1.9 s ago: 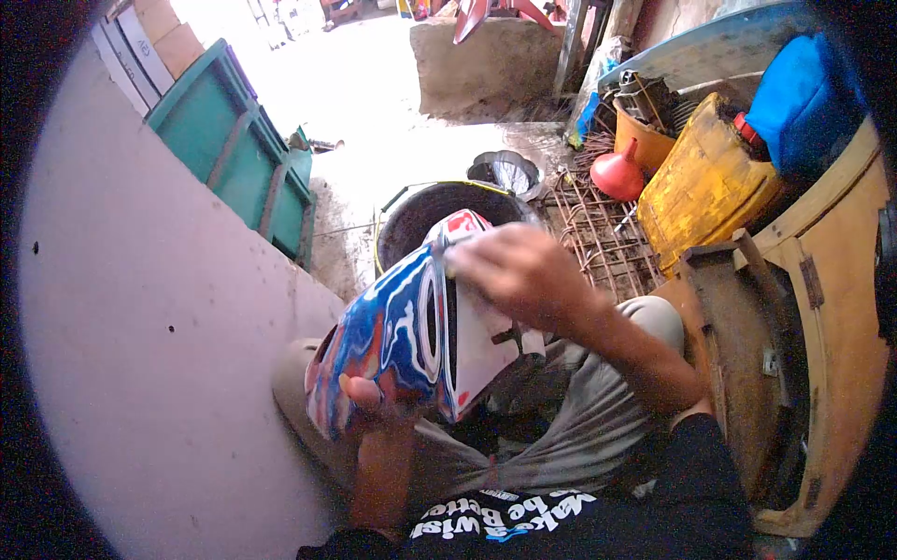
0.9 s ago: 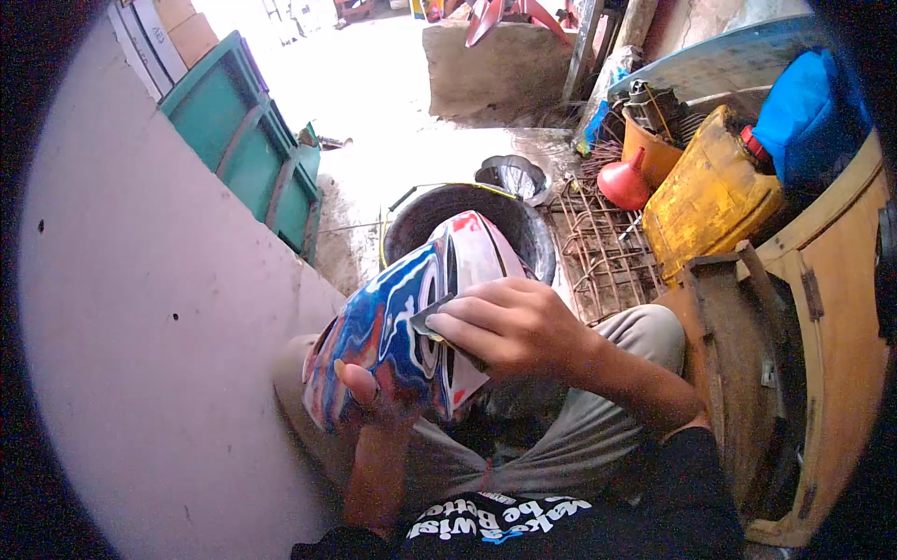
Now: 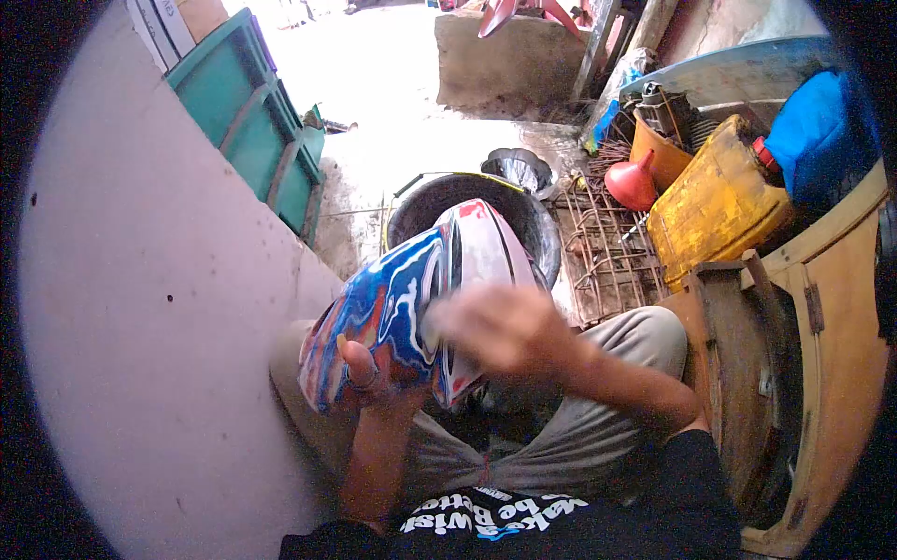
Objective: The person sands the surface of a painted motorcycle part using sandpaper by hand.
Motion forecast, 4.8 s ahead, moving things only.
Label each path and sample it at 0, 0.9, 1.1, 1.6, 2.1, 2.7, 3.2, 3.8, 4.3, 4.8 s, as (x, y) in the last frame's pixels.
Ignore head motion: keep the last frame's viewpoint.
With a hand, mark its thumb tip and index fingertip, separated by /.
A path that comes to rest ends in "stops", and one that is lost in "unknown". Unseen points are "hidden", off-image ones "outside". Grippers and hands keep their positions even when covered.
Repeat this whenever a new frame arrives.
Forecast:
small piece of grey sandpaper: (433, 322) (468, 256) (406, 390) (476, 249) (413, 389) (413, 375) (468, 252) (470, 249) (423, 352) (467, 263)
left hand: (327, 348)/(401, 274) (321, 340)/(400, 264) (313, 344)/(398, 267) (323, 346)/(413, 272) (325, 340)/(408, 261) (335, 357)/(416, 280) (333, 361)/(417, 280) (330, 347)/(430, 278) (317, 354)/(415, 282) (330, 351)/(421, 275)
right hand: (459, 335)/(441, 317) (480, 282)/(471, 250) (446, 401)/(426, 394) (487, 281)/(475, 256) (450, 397)/(423, 386) (450, 393)/(428, 382) (487, 288)/(475, 274) (494, 272)/(477, 249) (455, 359)/(439, 341) (482, 291)/(465, 267)

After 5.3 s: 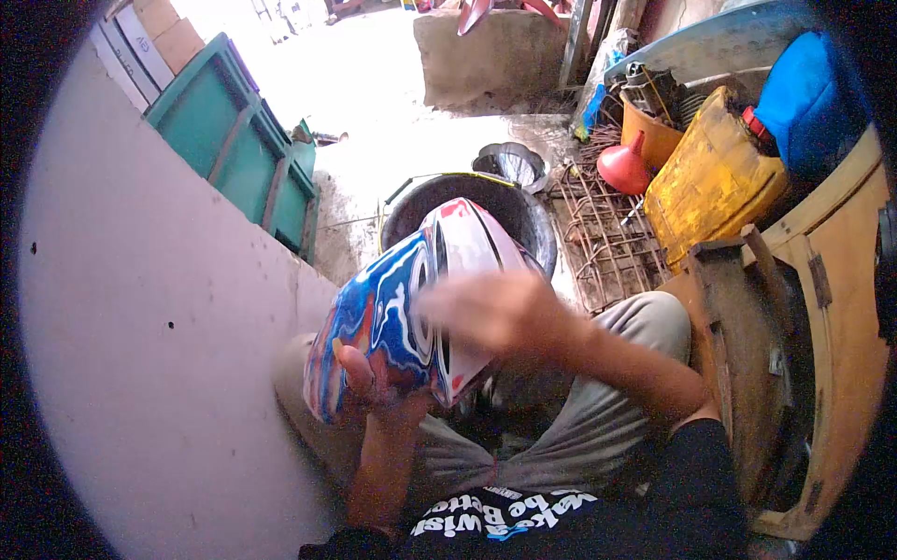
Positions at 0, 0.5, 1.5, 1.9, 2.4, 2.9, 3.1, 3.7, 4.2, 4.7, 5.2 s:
blue and white painted motorcycle fairing: (415, 311) (421, 309) (421, 304) (413, 303) (403, 297) (410, 305) (408, 303) (418, 302) (403, 313) (402, 308) (405, 305)
small piece of grey sandpaper: (421, 307) (409, 351) (398, 389) (399, 302) (377, 361) (425, 240) (386, 379) (384, 395) (422, 252) (398, 320) (380, 392)
left hand: (327, 367)/(399, 291) (329, 361)/(399, 292) (333, 350)/(404, 277) (353, 335)/(407, 300) (328, 331)/(399, 276) (336, 343)/(407, 296) (325, 333)/(402, 280) (345, 331)/(414, 293) (321, 342)/(407, 280) (338, 352)/(418, 286) (328, 348)/(404, 277)
right hand: (454, 328)/(425, 308) (445, 361)/(417, 346) (440, 404)/(413, 396) (429, 309)/(400, 298) (411, 367)/(384, 356) (450, 272)/(427, 262) (422, 376)/(396, 371) (420, 376)/(399, 371) (435, 299)/(411, 286) (436, 324)/(409, 312) (416, 402)/(387, 396)

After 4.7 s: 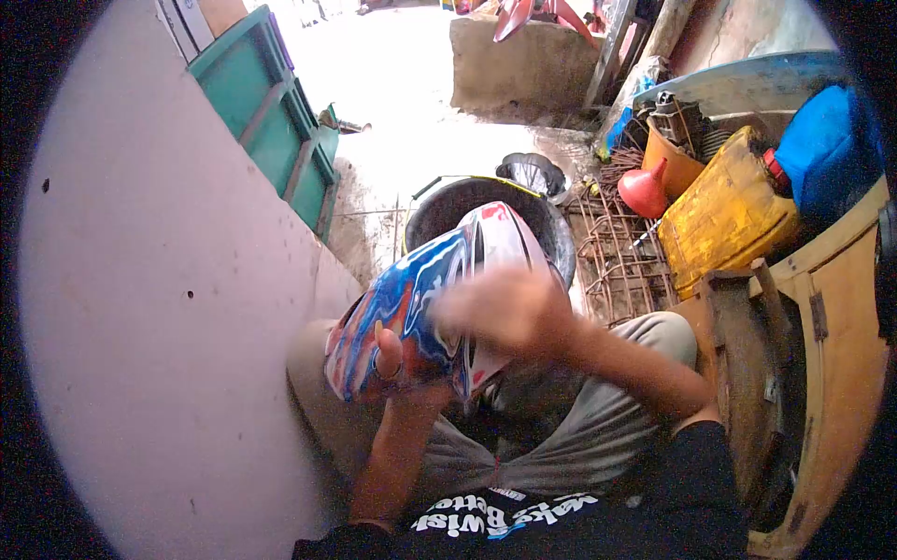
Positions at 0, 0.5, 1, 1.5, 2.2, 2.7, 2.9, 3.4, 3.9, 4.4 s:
small piece of grey sandpaper: (436, 314) (414, 384) (467, 238) (418, 382) (425, 344) (442, 294) (478, 231) (412, 350) (453, 270) (461, 254)
left hand: (373, 340)/(454, 283) (364, 335)/(442, 272) (363, 336)/(442, 273) (373, 326)/(453, 270) (394, 345)/(457, 300) (396, 346)/(453, 287) (381, 344)/(447, 283) (373, 340)/(443, 285) stops
right hand: (472, 322)/(448, 307) (449, 396)/(421, 388) (485, 275)/(465, 256) (456, 371)/(436, 363) (464, 341)/(441, 331) (475, 308)/(454, 292) (498, 248)/(475, 227) (453, 356)/(421, 335) (480, 295)/(460, 275) (488, 276)/(476, 261)

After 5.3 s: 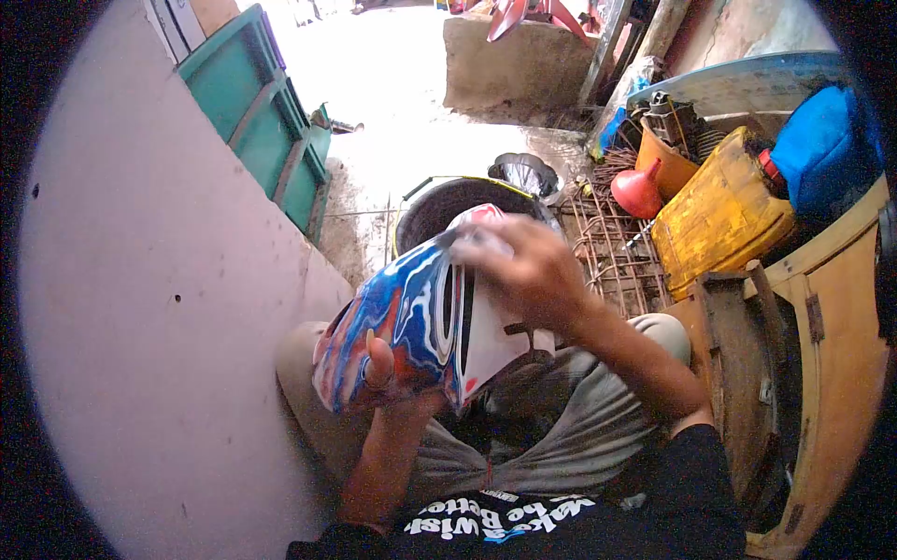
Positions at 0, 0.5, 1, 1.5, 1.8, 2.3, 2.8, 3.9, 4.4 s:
small piece of grey sandpaper: (450, 242) (401, 356) (445, 272) (447, 257) (442, 253) (401, 355) (435, 287) (425, 321) (416, 324)
left hand: (342, 353)/(431, 275) (348, 351)/(433, 281) (344, 335)/(436, 279) (351, 351)/(435, 289) (364, 363)/(433, 285) (367, 352)/(448, 285) (346, 357)/(429, 273) (340, 348)/(416, 288) (365, 337)/(426, 305)
right hand: (468, 300)/(451, 281) (447, 350)/(424, 326) (476, 298)/(458, 277) (467, 302)/(443, 281) (466, 302)/(438, 276) (449, 356)/(417, 337) (466, 309)/(446, 292) (445, 328)/(433, 318) (455, 326)/(446, 314)

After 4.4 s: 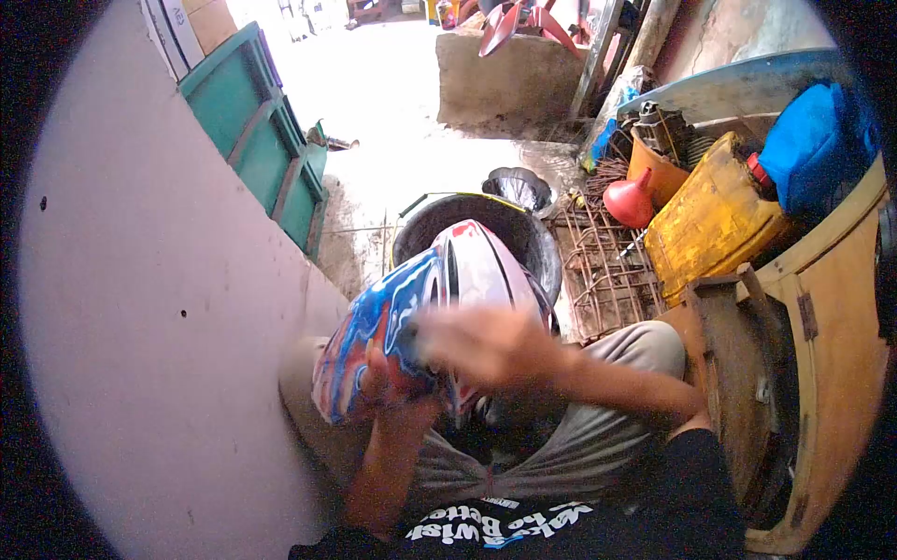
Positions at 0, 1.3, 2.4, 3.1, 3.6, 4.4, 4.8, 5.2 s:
small piece of grey sandpaper: (413, 337) (427, 317) (414, 359) (446, 286) (413, 366) (447, 287) (474, 250) (435, 322)
left hand: (365, 350)/(424, 319) (345, 354)/(422, 294) (340, 351)/(413, 299) (352, 354)/(424, 292) (374, 340)/(428, 316) (354, 356)/(431, 295) (372, 346)/(431, 305) (361, 352)/(424, 289)
right hand: (451, 338)/(442, 327) (464, 329)/(443, 313) (453, 357)/(433, 342) (466, 320)/(449, 306) (455, 349)/(434, 336) (465, 325)/(447, 311) (476, 285)/(463, 274) (471, 335)/(454, 320)

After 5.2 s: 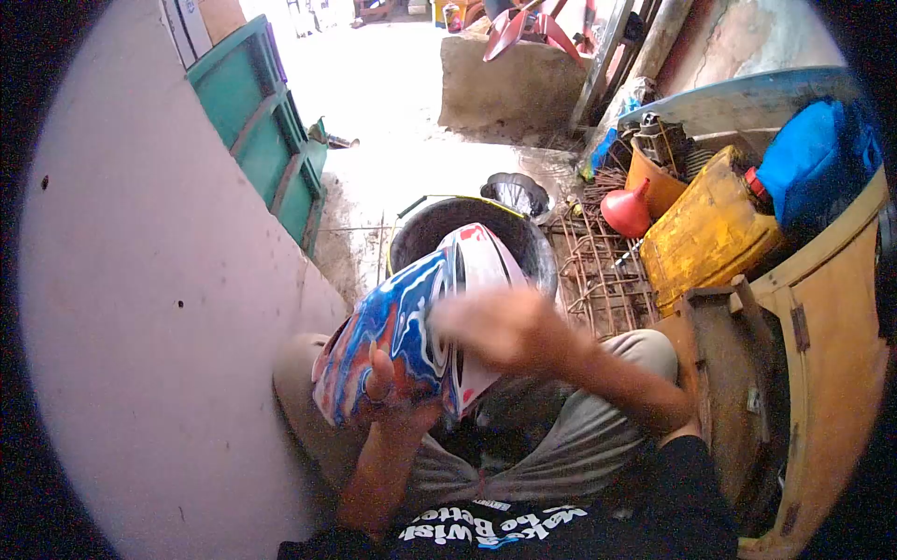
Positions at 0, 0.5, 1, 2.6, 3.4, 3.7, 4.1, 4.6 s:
small piece of grey sandpaper: (435, 323) (424, 339) (424, 326) (433, 316) (417, 373) (424, 360) (434, 326) (438, 307)
left hand: (361, 351)/(425, 290) (359, 359)/(421, 331) (341, 348)/(419, 293) unknown
right hand: (470, 337)/(453, 322) (457, 354)/(437, 343) (461, 329)/(449, 317) (463, 331)/(448, 314) (454, 377)/(440, 358) (458, 349)/(447, 331) (461, 349)/(449, 336) (472, 318)/(463, 305)

